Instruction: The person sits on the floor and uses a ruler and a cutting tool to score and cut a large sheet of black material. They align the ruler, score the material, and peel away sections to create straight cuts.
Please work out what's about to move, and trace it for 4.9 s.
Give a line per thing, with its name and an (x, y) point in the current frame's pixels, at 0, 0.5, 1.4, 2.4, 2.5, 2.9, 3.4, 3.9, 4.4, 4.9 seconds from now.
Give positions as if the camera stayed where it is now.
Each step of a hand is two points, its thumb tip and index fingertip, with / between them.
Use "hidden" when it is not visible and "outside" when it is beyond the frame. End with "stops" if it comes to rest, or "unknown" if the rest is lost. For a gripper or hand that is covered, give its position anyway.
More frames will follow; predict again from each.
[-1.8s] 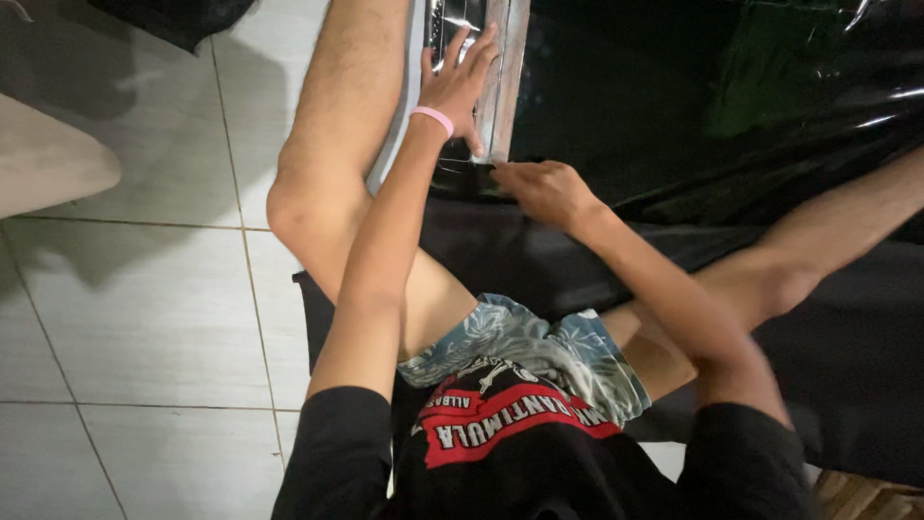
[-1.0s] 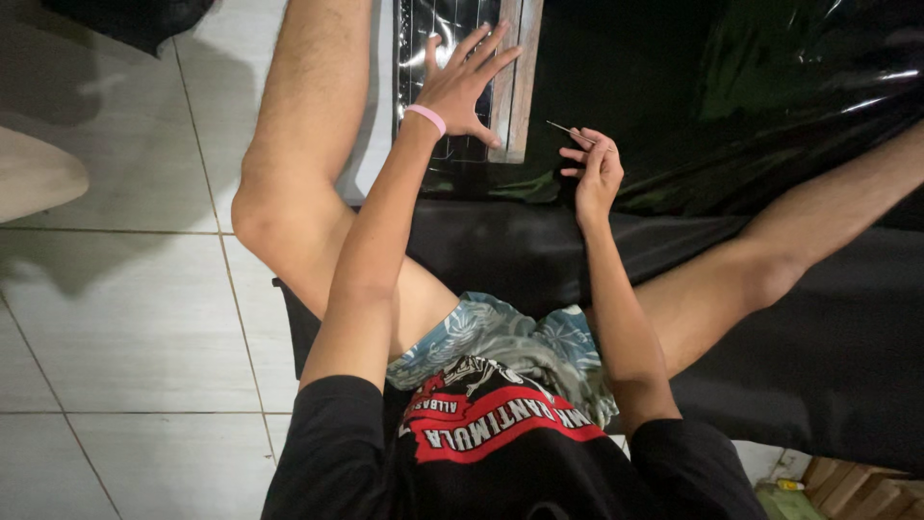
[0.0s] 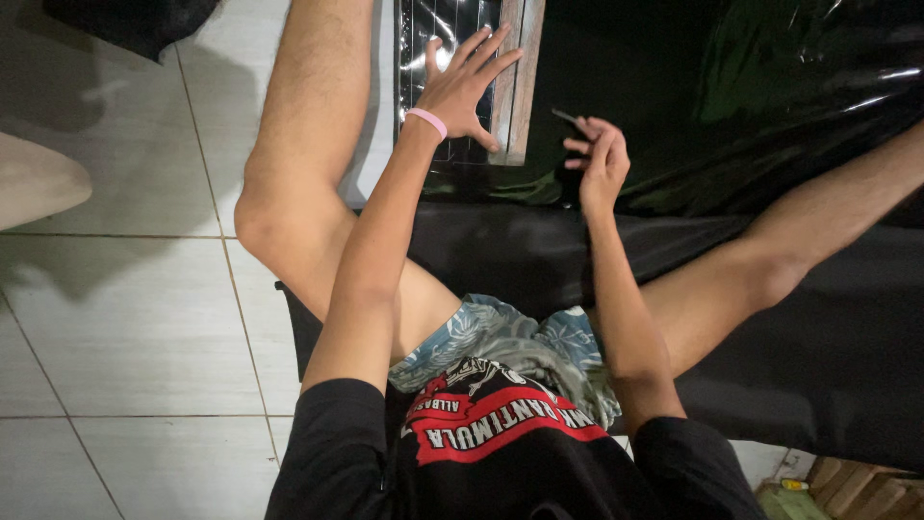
flat metal ruler: (517, 72) (516, 76) (515, 74) (541, 80) (539, 79) (540, 79) (540, 77) (544, 76) (548, 79) (548, 85)
thin metal scoring tool: (567, 117) hidden hidden (567, 147) (566, 142) (569, 136) (580, 105) hidden hidden hidden
left hand: (493, 156)/(521, 51) (493, 157)/(518, 56) (493, 153)/(514, 44) (513, 166)/(548, 63) (514, 165)/(548, 64) (515, 162)/(549, 62) (515, 165)/(552, 61) (519, 162)/(553, 57) (520, 160)/(556, 58) (524, 165)/(540, 45)
right hand: (608, 130)/(591, 118) (566, 23)/(561, 17) (564, 115)/(546, 106) (604, 157)/(588, 148) (606, 154)/(590, 146) (605, 150)/(590, 140) (617, 117)/(603, 106) (584, 67)/(577, 55) (568, 188)/(549, 171) (569, 90)/(563, 73)

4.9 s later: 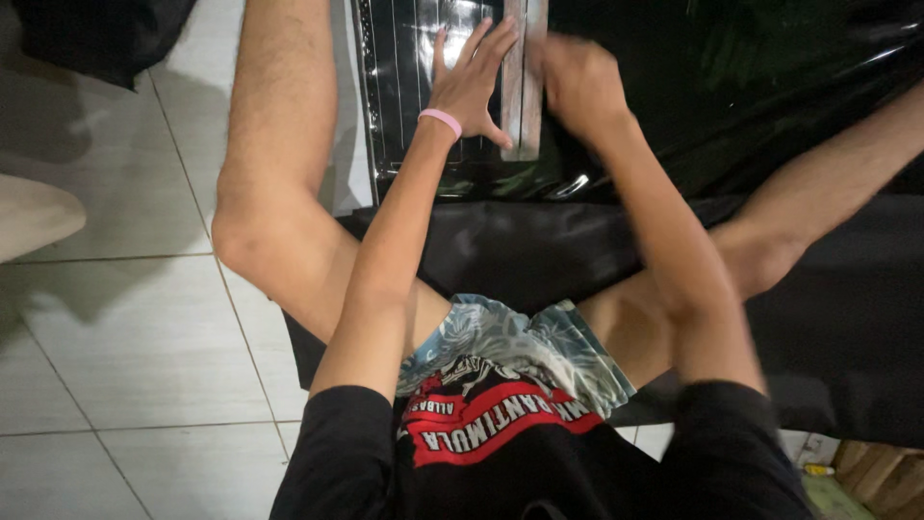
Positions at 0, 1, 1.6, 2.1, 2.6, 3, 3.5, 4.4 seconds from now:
flat metal ruler: (524, 68) (578, 69) (578, 69) (578, 69) (578, 69) (541, 105) stops
left hand: (509, 152)/(514, 29) (492, 179)/(460, 152) (648, 68)/(638, 29) (559, 103)/(547, 58) (520, 136)/(508, 75) (518, 166)/(519, 75) (519, 171)/(520, 84) (521, 172)/(519, 85)
right hand: (547, 72)/(539, 55) (673, 255)/(677, 254) (680, 199)/(680, 190) (594, 103)/(598, 100) (572, 185)/(594, 141) (548, 189)/(558, 126) stops

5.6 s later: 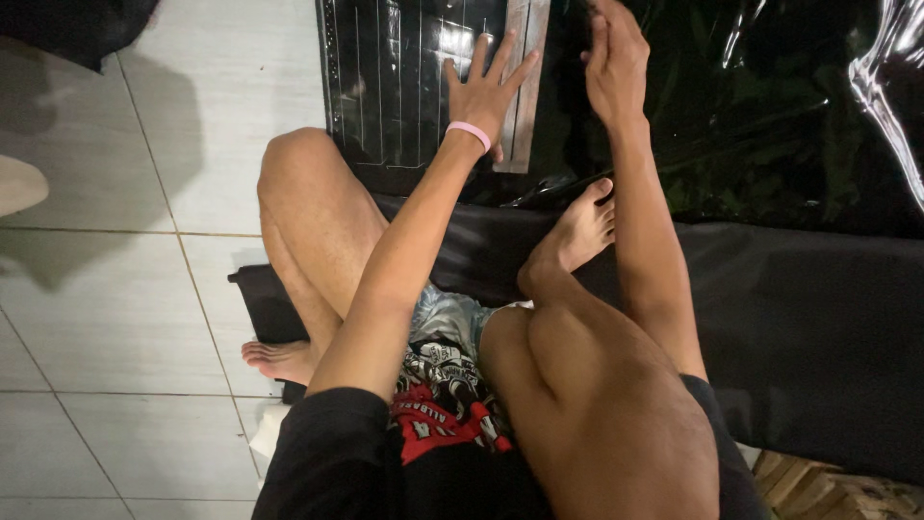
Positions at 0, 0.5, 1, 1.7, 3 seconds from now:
flat metal ruler: (521, 78) (519, 81) (524, 88) (532, 95) (545, 102)
left hand: (498, 162)/(539, 51) (499, 160)/(536, 50) (498, 158)/(538, 54) (508, 169)/(527, 59) (522, 178)/(549, 85)
right hand: (607, 23)/(594, 10) (560, 140)/(543, 123) (547, 196)/(526, 178) (541, 183)/(525, 172) (603, 150)/(587, 145)

